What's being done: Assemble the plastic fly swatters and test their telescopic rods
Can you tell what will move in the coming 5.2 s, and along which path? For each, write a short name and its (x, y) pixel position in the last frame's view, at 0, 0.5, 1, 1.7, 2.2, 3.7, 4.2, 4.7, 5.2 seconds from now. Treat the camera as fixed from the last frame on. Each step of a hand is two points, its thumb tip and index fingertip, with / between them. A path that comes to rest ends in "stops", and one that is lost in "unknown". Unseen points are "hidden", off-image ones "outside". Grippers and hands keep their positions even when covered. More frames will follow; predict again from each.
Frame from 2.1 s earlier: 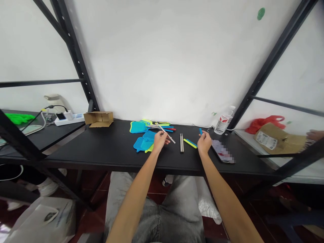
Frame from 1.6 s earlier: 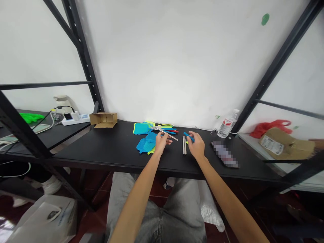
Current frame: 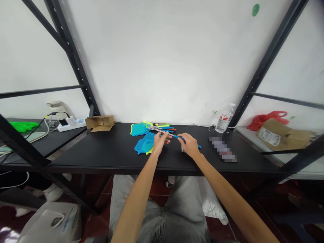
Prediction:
blue swatter head: (149, 139) (149, 139) (149, 139) (149, 139) (149, 139) (149, 139) (149, 139) (154, 136) (154, 134)
left hand: (169, 131)/(167, 134) (163, 129)/(163, 132) (164, 129)/(164, 132) (166, 131)/(166, 132) (167, 130)/(166, 133) (167, 131)/(167, 134) (171, 133)/(170, 136) (160, 138)/(155, 135) (155, 142)/(154, 141)
right hand: (180, 138)/(177, 136) (181, 137)/(180, 132) (184, 135)/(183, 132) (183, 136)/(181, 136) (182, 137)/(181, 136) (181, 137)/(181, 138) (179, 138)/(177, 137) (182, 136)/(180, 137) (182, 136)/(180, 137)

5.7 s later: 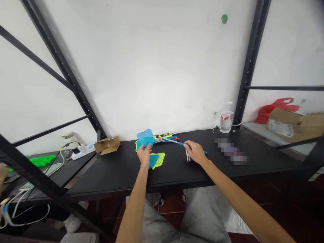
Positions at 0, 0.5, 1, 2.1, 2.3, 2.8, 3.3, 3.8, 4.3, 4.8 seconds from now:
silver telescopic rod: (170, 140) (168, 145) (167, 147) (167, 145) (167, 146) (168, 145) (168, 145) (169, 147) (170, 147) (151, 139)
blue swatter handle: (184, 145) (183, 147) (182, 148) (183, 147) (183, 148) (184, 147) (184, 147) (184, 148) (185, 150) (163, 134)
blue swatter head: (146, 138) (144, 142) (148, 142) (149, 139) (149, 140) (149, 140) (150, 140) (151, 140) (152, 140) (134, 146)
left hand: (151, 144)/(150, 147) (152, 143)/(145, 141) (155, 145)/(141, 141) (155, 145)/(156, 146) (155, 145)/(156, 147) (155, 145)/(157, 147) (156, 146)/(159, 146) (158, 146)/(161, 146) (158, 147)/(162, 147) (141, 144)/(143, 144)
right hand: (185, 144)/(184, 145) (183, 147)/(183, 148) (182, 148)/(182, 149) (184, 147)/(183, 148) (183, 147)/(183, 148) (183, 148)/(183, 147) (183, 148)/(183, 148) (184, 147)/(183, 151) (183, 147)/(184, 154) (186, 143)/(183, 146)

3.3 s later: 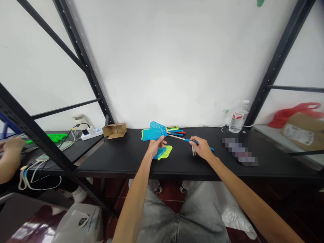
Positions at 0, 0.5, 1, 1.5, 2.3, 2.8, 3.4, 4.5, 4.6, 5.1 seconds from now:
silver telescopic rod: (176, 137) (176, 138) (178, 139) (160, 129) (166, 135) stops
blue swatter handle: (191, 141) (191, 142) (192, 143) (172, 125) (180, 134) stops
blue swatter head: (157, 130) (159, 129) (160, 130) (141, 133) (145, 135) (145, 138) stops
silver telescopic rod: (195, 150) (195, 150) (195, 150) (195, 150) (195, 150) (195, 150) (192, 145) (183, 142) (184, 141) (185, 138)
silver telescopic rod: (193, 148) (193, 148) (193, 148) (193, 148) (193, 148) (193, 148) (190, 146) (177, 141) (178, 141) (179, 144)
blue swatter handle: (212, 149) (212, 149) (212, 149) (212, 149) (212, 149) (205, 147) (197, 144) (195, 145) (195, 145) hidden
neon yellow swatter head: (166, 151) (166, 151) (166, 151) (166, 151) (166, 151) (166, 151) (168, 146) (177, 141) stops
left hand: (164, 136)/(165, 137) (165, 137)/(167, 137) (166, 137)/(169, 138) (148, 133)/(150, 133) (152, 136)/(156, 136) (157, 139)/(156, 138) (167, 149)/(162, 144) (184, 147)/(180, 147) (184, 147)/(181, 147) (183, 139)/(183, 143)
right hand: (190, 141)/(190, 142) (191, 141)/(190, 145) (191, 141)/(190, 147) (194, 137)/(189, 140) (194, 138)/(190, 142) (203, 135)/(200, 135) (193, 144)/(195, 143) (190, 144)/(194, 145) (191, 144)/(194, 145) (193, 140)/(195, 141)

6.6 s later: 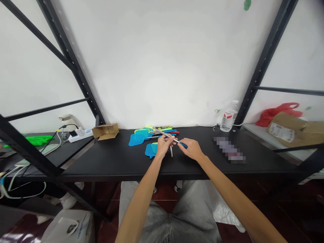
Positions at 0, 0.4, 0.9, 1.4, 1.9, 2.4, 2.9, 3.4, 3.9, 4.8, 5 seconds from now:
blue swatter handle: (184, 145) (184, 145) (184, 145) (184, 144) (185, 145) (185, 144) (185, 144) (185, 145) (181, 141) (178, 138) (177, 138)
left hand: (174, 136)/(172, 137) (174, 137)/(173, 138) (176, 137)/(174, 139) (173, 135)/(172, 135) (163, 132)/(164, 135) (170, 134)/(170, 137) (172, 135)/(173, 136) (170, 134)/(171, 137) (164, 132)/(165, 134) (160, 132)/(161, 134) (158, 132)/(159, 134)

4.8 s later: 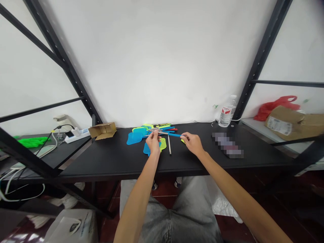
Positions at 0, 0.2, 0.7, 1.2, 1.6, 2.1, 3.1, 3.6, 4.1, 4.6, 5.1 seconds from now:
silver telescopic rod: (159, 132) (159, 133) (157, 133) (158, 133) (160, 133) (158, 133) (160, 133) (160, 133) (169, 134) (168, 134) (167, 138)
blue swatter handle: (176, 136) (175, 136) (174, 135) (174, 135) (176, 135) (175, 134) (175, 136) (175, 137) (181, 140) (181, 141) (179, 143)
blue swatter head: (149, 148) (149, 148) (149, 148) (149, 148) (149, 148) (149, 148) (149, 148) (149, 148) (149, 148) (155, 145) (150, 147)
left hand: (158, 130)/(159, 131) (155, 130)/(157, 132) (154, 130)/(156, 133) (156, 130)/(158, 133) (158, 130)/(159, 132) (156, 130)/(158, 132) (159, 130)/(161, 132) (160, 130)/(161, 131) (170, 133)/(171, 137) (161, 148)/(154, 140) (158, 146)/(154, 141)
right hand: (182, 136)/(181, 138) (181, 136)/(180, 136) (181, 136)/(181, 135) (182, 136)/(181, 138) (184, 135)/(185, 142) (180, 137)/(180, 134) (182, 136)/(184, 142) (181, 137)/(180, 141) (177, 140)/(177, 141) (177, 140)/(177, 140) (176, 142)/(176, 143)

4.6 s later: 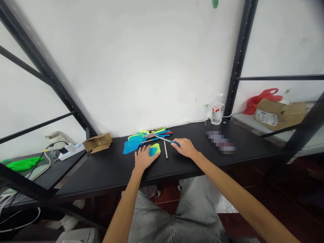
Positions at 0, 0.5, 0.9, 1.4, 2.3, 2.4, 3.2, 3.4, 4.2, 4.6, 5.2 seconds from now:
silver telescopic rod: (163, 139) (162, 143) (161, 144) (162, 145) (162, 145) (162, 145) (161, 143) (162, 143) (163, 144) (157, 141) (155, 140)
blue swatter handle: (176, 144) (175, 146) (174, 147) (175, 147) (175, 146) (176, 147) (176, 146) (176, 146) (176, 146) (173, 143) (171, 138)
blue swatter head: (151, 152) (146, 154) (132, 148) (138, 147) (140, 144) (141, 144) (141, 144) (142, 144) (141, 144) (138, 143) (135, 143)
left hand: (158, 153)/(150, 146) (155, 152)/(150, 147) (144, 146)/(144, 145) (133, 148)/(132, 147) (139, 148)/(134, 142) (141, 148)/(135, 141) (142, 147)/(137, 142) (142, 147)/(138, 142) (142, 148)/(136, 141) (137, 147)/(131, 142) (135, 147)/(129, 143)
right hand: (172, 143)/(173, 144) (171, 146)/(172, 146) (171, 148)/(171, 148) (171, 148)/(172, 148) (171, 147)/(171, 147) (171, 147)/(171, 147) (171, 146)/(171, 147) (171, 147)/(171, 146) (172, 147)/(171, 146) (173, 145)/(171, 139) (177, 140)/(176, 137)

